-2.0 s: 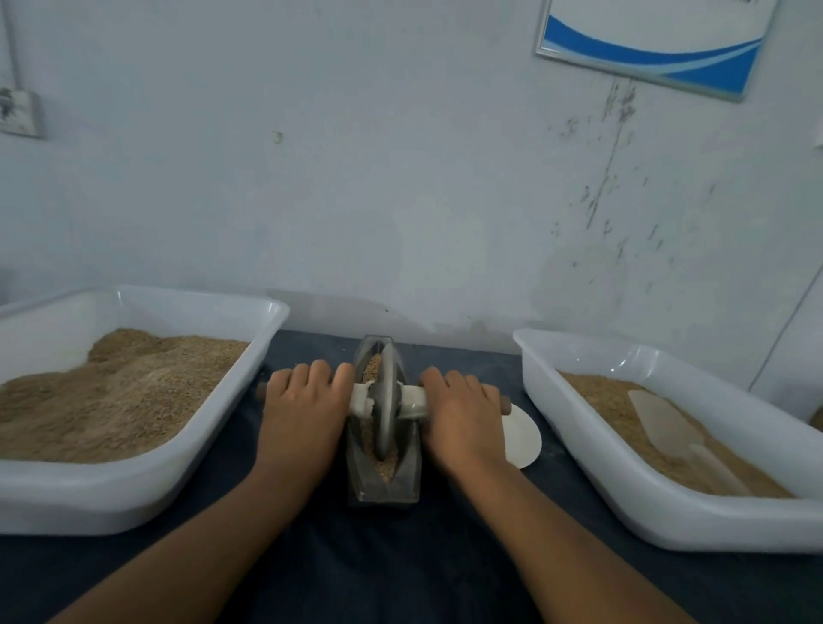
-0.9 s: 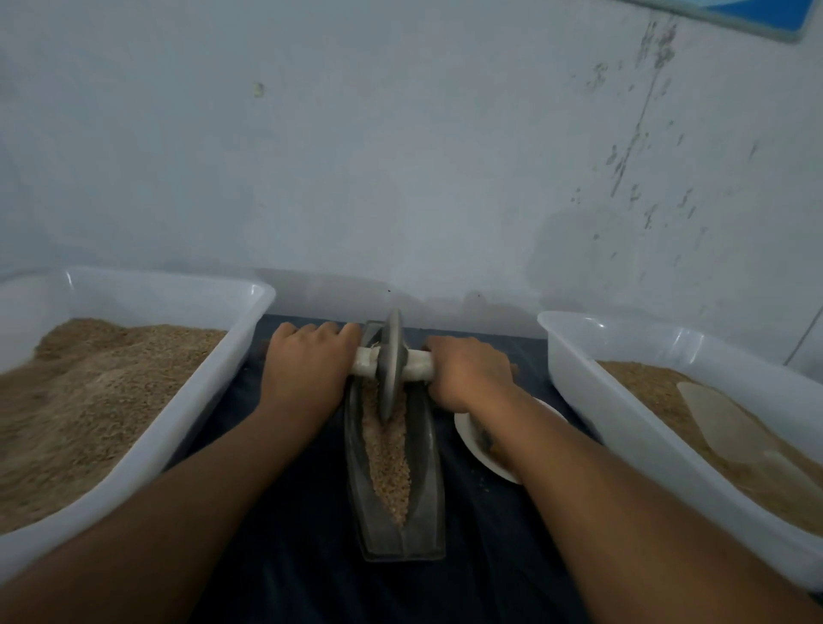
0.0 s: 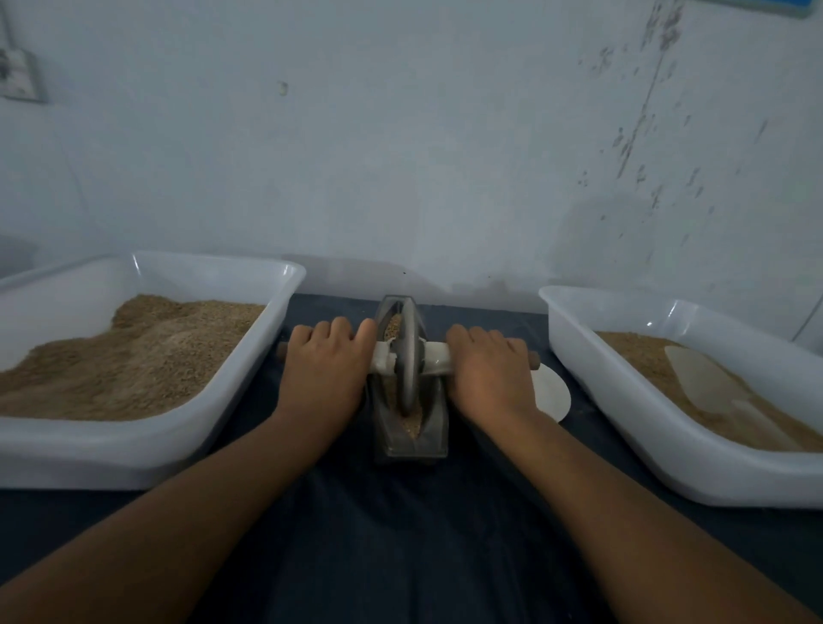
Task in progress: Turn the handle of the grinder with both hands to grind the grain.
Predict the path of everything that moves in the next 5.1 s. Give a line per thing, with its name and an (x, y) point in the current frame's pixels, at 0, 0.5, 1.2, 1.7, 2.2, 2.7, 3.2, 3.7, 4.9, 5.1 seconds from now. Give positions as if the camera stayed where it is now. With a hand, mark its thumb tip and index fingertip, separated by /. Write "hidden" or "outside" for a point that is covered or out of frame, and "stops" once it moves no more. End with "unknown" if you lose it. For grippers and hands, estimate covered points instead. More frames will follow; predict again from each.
metal grinding wheel with axle handles: (410, 356) (417, 367) (410, 345) (409, 324) (407, 331) (412, 352) (414, 363) (410, 351) (409, 335) (411, 342)
left hand: (355, 370)/(359, 348) (357, 377)/(363, 345) (356, 345)/(360, 330) (355, 322)/(360, 308) (354, 325)/(358, 315) (357, 359)/(362, 332) (359, 374)/(366, 337) (355, 357)/(360, 338) (351, 328)/(358, 317) (352, 340)/(358, 323)
right hand: (455, 360)/(456, 354) (454, 376)/(462, 361) (449, 351)/(449, 338) (437, 342)/(424, 306) (442, 343)/(435, 325) (450, 360)/(451, 345) (458, 370)/(458, 351) (449, 359)/(450, 341) (440, 342)/(438, 332) (441, 350)/(439, 335)

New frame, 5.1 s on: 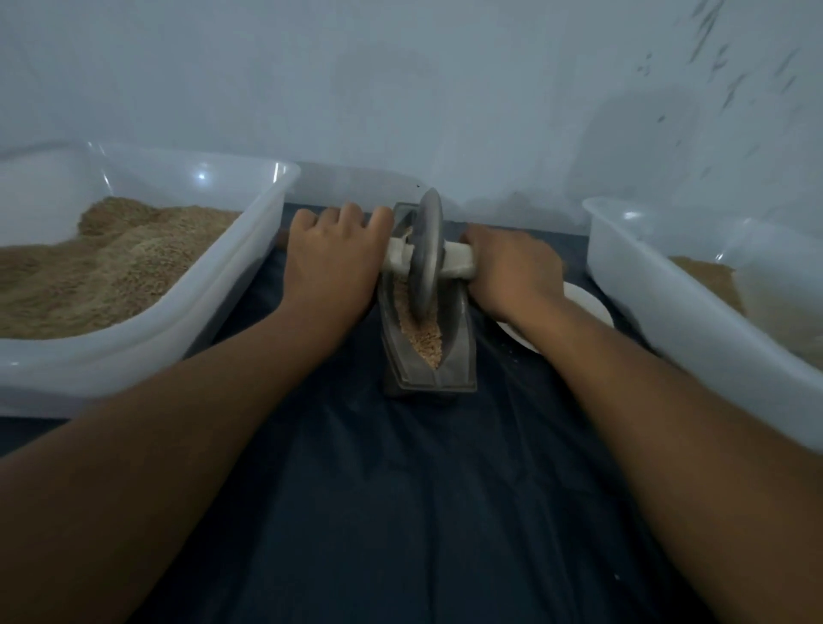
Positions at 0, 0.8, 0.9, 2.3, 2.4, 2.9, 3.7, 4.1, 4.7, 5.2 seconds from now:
metal grinding wheel with axle handles: (428, 257) (431, 280) (431, 278) (418, 245) (418, 250) (424, 273) (424, 264) (425, 248) (425, 247) (427, 268)
left hand: (357, 253)/(364, 231) (357, 286)/(365, 255) (355, 280)/(363, 256) (353, 238)/(359, 237) (353, 243)/(358, 238) (353, 276)/(359, 262) (349, 258)/(356, 254) (362, 232)/(363, 236) (356, 230)/(362, 235) (356, 257)/(360, 252)
right hand: (464, 269)/(462, 250) (478, 290)/(481, 269) (477, 288)/(480, 268) (465, 249)/(460, 233) (466, 249)/(462, 234) (478, 280)/(477, 261) (474, 267)/(468, 253) (465, 258)/(460, 237) (465, 260)/(460, 240) (469, 277)/(476, 261)

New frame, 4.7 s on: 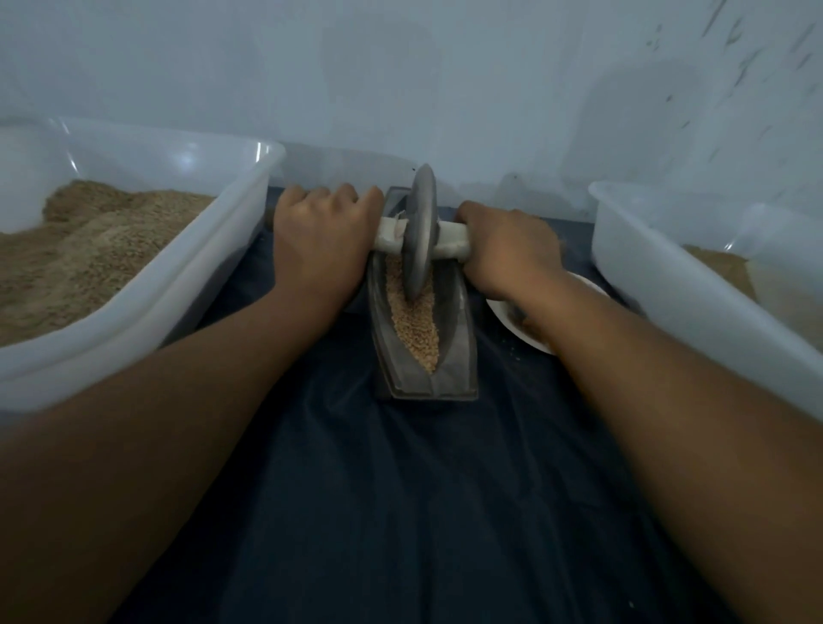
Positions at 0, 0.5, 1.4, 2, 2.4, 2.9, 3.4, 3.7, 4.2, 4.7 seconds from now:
metal grinding wheel with axle handles: (420, 235) (422, 259) (424, 256) (421, 230) (421, 231) (426, 255) (430, 268) (426, 260) (421, 236) (420, 237)
left hand: (345, 217)/(351, 223) (344, 246)/(349, 241) (343, 237)/(350, 241) (349, 207)/(354, 217) (348, 210)/(354, 216) (342, 246)/(352, 235) (348, 255)/(356, 247) (349, 252)/(355, 245) (348, 218)/(353, 222) (352, 217)/(354, 217)
right hand: (463, 249)/(458, 227) (468, 269)/(475, 251) (464, 271)/(469, 248) (459, 253)/(452, 233) (462, 251)/(456, 237) (471, 268)/(471, 249) (473, 284)/(486, 268) (474, 274)/(475, 263) (461, 264)/(460, 246) (462, 254)/(461, 242)

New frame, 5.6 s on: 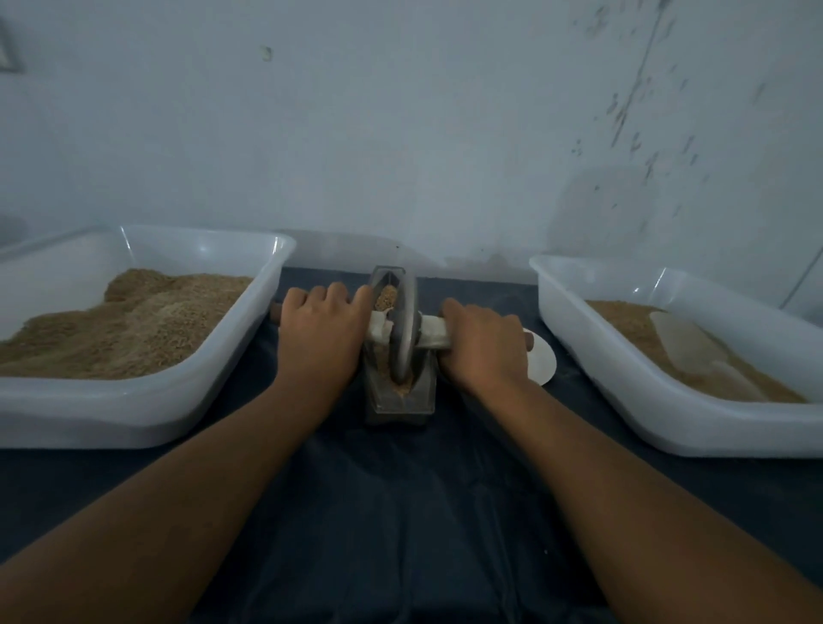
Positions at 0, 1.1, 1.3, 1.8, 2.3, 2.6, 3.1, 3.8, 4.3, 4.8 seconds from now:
metal grinding wheel with axle handles: (405, 329) (399, 305) (396, 303) (400, 318) (399, 330) (399, 328) (397, 311) (399, 300) (400, 324) (402, 328)
left hand: (342, 326)/(350, 315) (344, 303)/(349, 290) (338, 302)/(347, 287) (336, 329)/(345, 315) (337, 338)/(345, 330) (330, 348)/(341, 329) (336, 324)/(349, 294) (344, 300)/(348, 282) (340, 335)/(344, 317) (338, 348)/(345, 320)
right hand: (441, 339)/(449, 326) (430, 322)/(417, 290) (427, 318)/(416, 289) (432, 326)/(421, 303) (440, 335)/(431, 306) (435, 330)/(425, 310) (430, 320)/(418, 295) (430, 316)/(418, 289) (436, 329)/(427, 314) (442, 332)/(431, 314)

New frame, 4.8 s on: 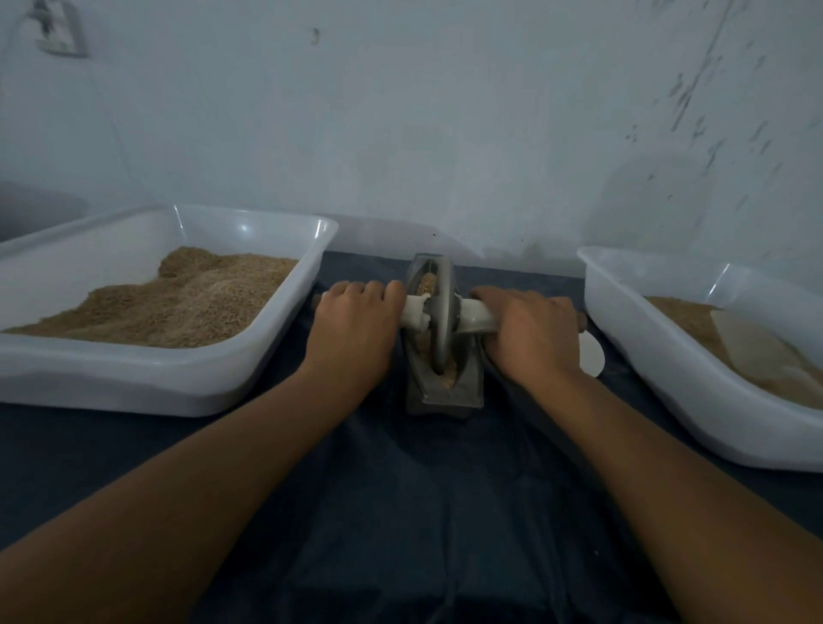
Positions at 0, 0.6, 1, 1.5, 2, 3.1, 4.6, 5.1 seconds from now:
metal grinding wheel with axle handles: (445, 314) (439, 288) (436, 282) (441, 305) (442, 315) (441, 286) (453, 321) (440, 306)
left hand: (380, 331)/(388, 303) (385, 289)/(390, 267) (385, 283)/(389, 262) (383, 308)/(386, 298) (381, 326)/(382, 313) (383, 279)/(386, 268) (387, 319)/(390, 305) (381, 315)/(381, 297)
right hand: (486, 320)/(474, 301) (471, 301)/(462, 272) (470, 295)/(461, 272) (479, 310)/(473, 299) (488, 314)/(478, 307) (472, 299)/(468, 281) (492, 333)/(487, 314) (478, 313)/(476, 301)

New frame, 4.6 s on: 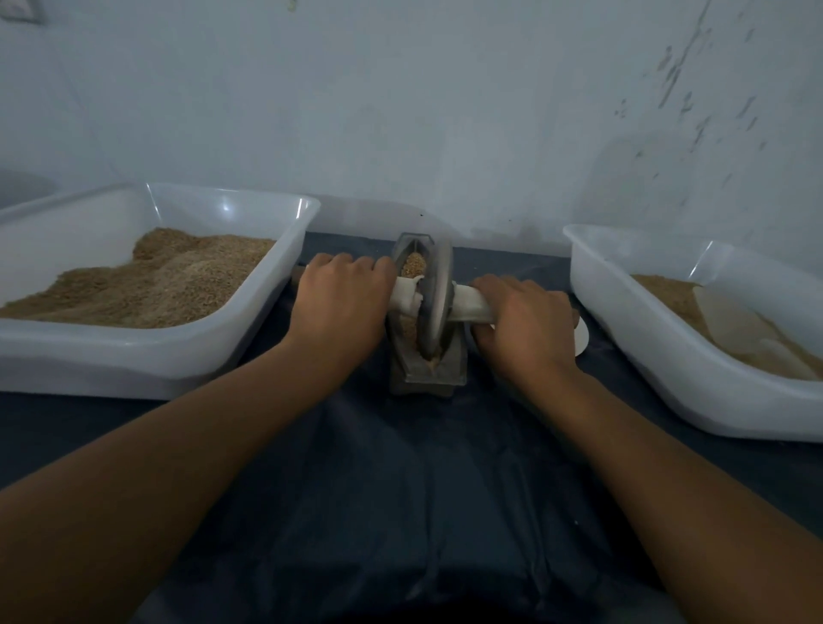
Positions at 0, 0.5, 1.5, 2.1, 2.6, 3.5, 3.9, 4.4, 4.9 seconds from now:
metal grinding wheel with axle handles: (437, 300) (425, 285) (427, 277) (431, 294) (429, 285) (438, 284) (432, 295) (429, 289) (424, 273)
left hand: (370, 299)/(373, 284) (365, 295)/(364, 276) (364, 283)/(370, 262) (365, 305)/(372, 284) (354, 286)/(372, 263) (361, 282)/(379, 261) (362, 303)/(375, 277) (370, 301)/(375, 278) (367, 277)/(371, 256)
right hand: (477, 311)/(472, 292) (463, 291)/(461, 280) (457, 290)/(450, 265) (468, 301)/(460, 287) (468, 294)/(454, 276) (480, 291)/(467, 269) (475, 305)/(459, 284) (467, 298)/(466, 289) (458, 295)/(449, 264)

